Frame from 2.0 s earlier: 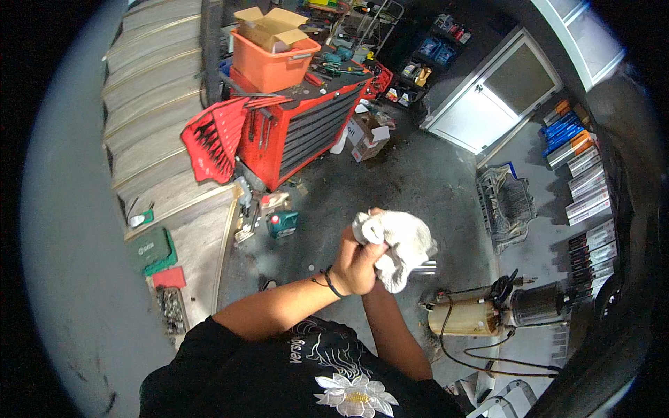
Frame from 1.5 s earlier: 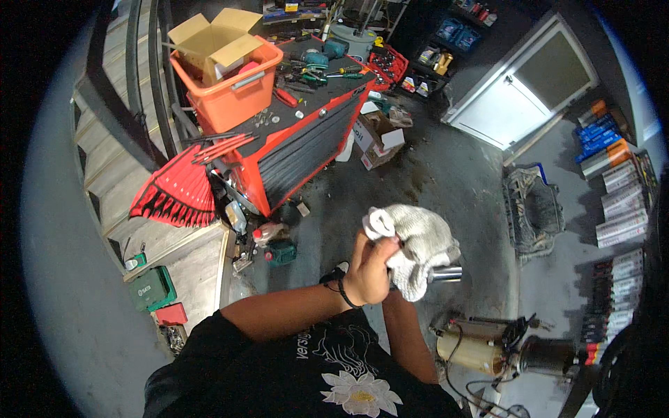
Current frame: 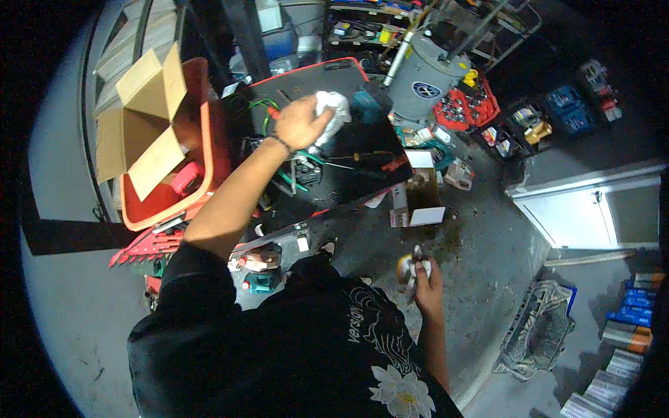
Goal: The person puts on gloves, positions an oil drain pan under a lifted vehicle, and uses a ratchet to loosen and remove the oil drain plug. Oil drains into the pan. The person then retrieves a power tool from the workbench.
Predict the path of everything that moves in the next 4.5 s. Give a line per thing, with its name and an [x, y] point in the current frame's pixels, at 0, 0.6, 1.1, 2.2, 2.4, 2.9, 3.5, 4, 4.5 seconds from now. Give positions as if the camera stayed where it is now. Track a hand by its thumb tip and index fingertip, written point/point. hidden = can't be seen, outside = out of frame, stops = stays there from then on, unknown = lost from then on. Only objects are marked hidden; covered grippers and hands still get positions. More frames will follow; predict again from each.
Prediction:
white work glove with yellow cuff: [331, 115] [426, 259] [441, 272] [448, 291] [442, 286] [467, 232] [460, 296] [469, 295] [454, 299]
stained white work glove with yellow cuff: [413, 272] [470, 268] [477, 270] [471, 284] [463, 287] [488, 288] [489, 291] [483, 293] [476, 292]
left hand: [334, 110]/[319, 108] [450, 235]/[448, 247] [475, 243]/[473, 251] [481, 281]/[470, 284] [473, 277]/[461, 279] [472, 228]/[471, 225] [467, 291]/[478, 288] [482, 283]/[486, 288] [477, 283]/[477, 281]
right hand: [419, 262]/[417, 258] [498, 264]/[482, 233] [501, 276]/[488, 266] [482, 294]/[484, 288] [476, 291]/[481, 284] [494, 295]/[495, 287] [493, 296]/[491, 292] [484, 303]/[485, 299] [484, 308]/[487, 295]

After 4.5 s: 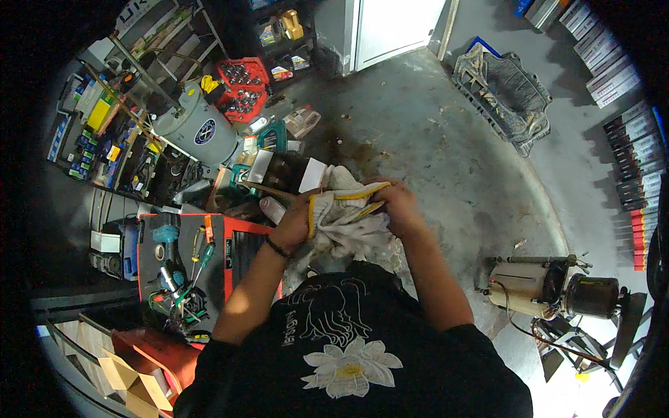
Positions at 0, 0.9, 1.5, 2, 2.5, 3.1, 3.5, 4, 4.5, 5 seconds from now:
white work glove with yellow cuff: [337, 232] [356, 233] [415, 232] [412, 246] [431, 267] [447, 265] [455, 313] [471, 310] [481, 313] [490, 316]
stained white work glove with yellow cuff: [347, 199] [378, 164] hidden hidden hidden hidden hidden hidden hidden hidden
left hand: [327, 200]/[336, 193] [363, 199]/[367, 191] [409, 195]/[427, 201] [412, 217]/[424, 216] [437, 255]/[463, 229] [470, 309]/[472, 296] [482, 348]/[480, 338] [479, 354]/[480, 344] [482, 358]/[479, 346] [493, 364]/[490, 353]
right hand: [374, 194]/[364, 181] [381, 183]/[384, 161] [487, 164]/[464, 138] [465, 171]/[459, 150] [492, 288]/[472, 259] [516, 342]/[516, 318] [513, 329]/[511, 313] [513, 322]/[508, 310] [481, 322]/[483, 311] [524, 342]/[524, 328]

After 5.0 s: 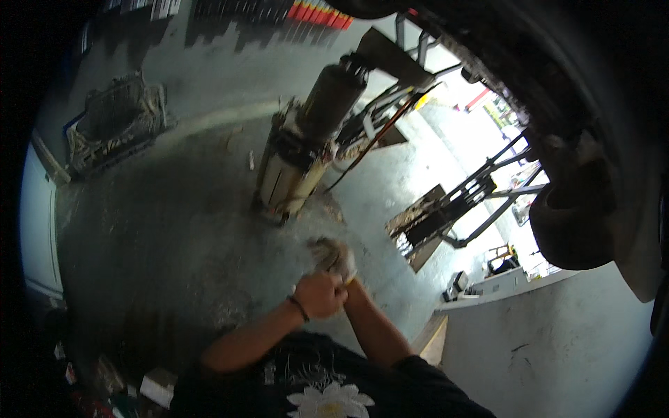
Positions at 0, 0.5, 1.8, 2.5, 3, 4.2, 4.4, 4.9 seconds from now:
white work glove with yellow cuff: [287, 287] [293, 274] [366, 296] [368, 188] hidden hidden hidden hidden
left hand: [347, 291]/[333, 290] [340, 280]/[332, 275] [389, 285]/[374, 289] [370, 174]/[365, 179] [417, 160]/[420, 154] [370, 158]/[367, 164] [370, 153]/[370, 161] [374, 155]/[373, 163]
right hand: [335, 235]/[319, 226] [358, 220]/[341, 211] [345, 260]/[347, 230] [457, 122]/[444, 109] [433, 100]/[411, 90] [436, 26]/[437, 13] [435, 20]/[433, 10] [425, 21]/[430, 10]

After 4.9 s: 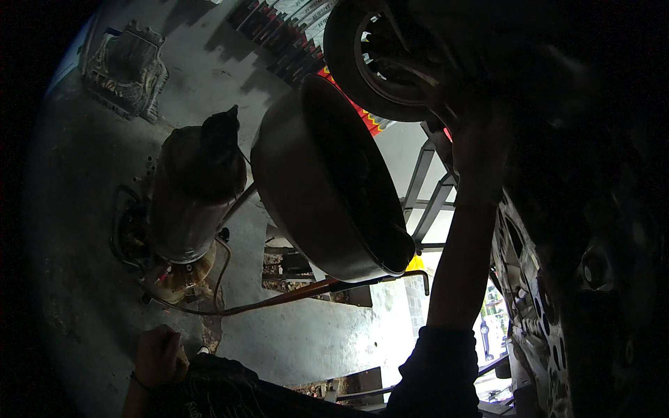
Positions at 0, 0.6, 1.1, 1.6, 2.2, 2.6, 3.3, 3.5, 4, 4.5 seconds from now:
left hand: [176, 335]/[173, 345] [174, 337]/[172, 347] [175, 337]/[172, 348] [175, 336]/[172, 346] [174, 335]/[172, 344] [170, 334]/[168, 348] [164, 340]/[160, 348] [162, 342]/[159, 350] [153, 352]/[148, 361] [140, 403]/[141, 407]
right hand: [450, 107]/[473, 89] [452, 103]/[468, 81] [458, 99]/[478, 85] [462, 101]/[466, 87] [469, 105]/[475, 85] [456, 140]/[463, 121] [412, 246]/[415, 236] [408, 257]/[414, 243] [414, 264]/[417, 255] [401, 296]/[402, 291]

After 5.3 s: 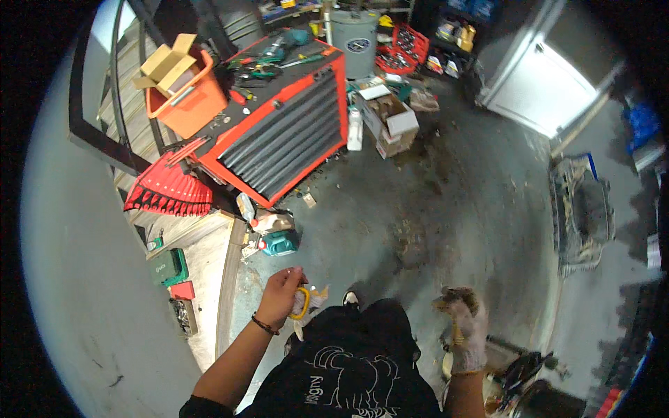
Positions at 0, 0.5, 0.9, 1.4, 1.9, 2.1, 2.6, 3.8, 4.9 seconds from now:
ratchet wrench with red handle: hidden [258, 58] [258, 58] [258, 58] [255, 57] [254, 60] [257, 40] [234, 20] [209, 17]
chrome socket: hidden [276, 44] [276, 44] [276, 44] [277, 46] [279, 50] [273, 31] hidden hidden
white work glove with yellow cuff: [305, 305] [251, 191] [210, 89] [239, 37] [240, 43] stops
left hand: [297, 267]/[304, 282] [223, 172]/[240, 179] [202, 77]/[205, 84] [248, 35]/[240, 39] [275, 64]/[270, 54] [271, 71]/[267, 62] [265, 40]/[263, 46] [198, 7]/[218, 4] [167, 16]/[185, 11]
right hand: [452, 299]/[453, 291] [343, 113]/[348, 107] [295, 73]/[297, 70] [328, 71]/[329, 65] [311, 59]/[311, 62] [317, 55]/[314, 60] [280, 35]/[274, 24] [245, 39]/[245, 34] [264, 51]/[259, 48]

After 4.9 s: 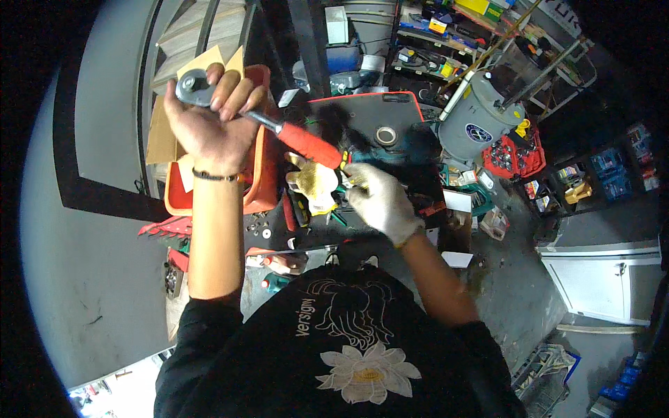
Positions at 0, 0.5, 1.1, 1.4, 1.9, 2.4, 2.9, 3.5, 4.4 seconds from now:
ratchet wrench with red handle: [263, 119] [214, 190] [235, 213] [237, 233] [257, 242] [265, 247] [261, 250] [291, 244] [298, 249]
white work glove with yellow cuff: [315, 184] [301, 171] [307, 181] stops
black oil filter wrench: [346, 203] [346, 203] [346, 203] [346, 203] [346, 203] [346, 203] [346, 203] [334, 208] [408, 239]
left hand: [172, 79]/[209, 84] [130, 170]/[169, 172] [162, 188]/[200, 197] [178, 197]/[212, 205] [277, 236]/[268, 240] [283, 242]/[272, 249] [276, 241]/[269, 242] [309, 233]/[312, 233] [310, 210]/[321, 220]
right hand: [349, 193]/[348, 172] [315, 175]/[331, 157] [388, 193]/[388, 182] [405, 197]/[404, 189] [375, 210]/[376, 205] [345, 201]/[345, 198] [349, 202]/[345, 192] [348, 216]/[345, 203] [431, 227]/[414, 216]

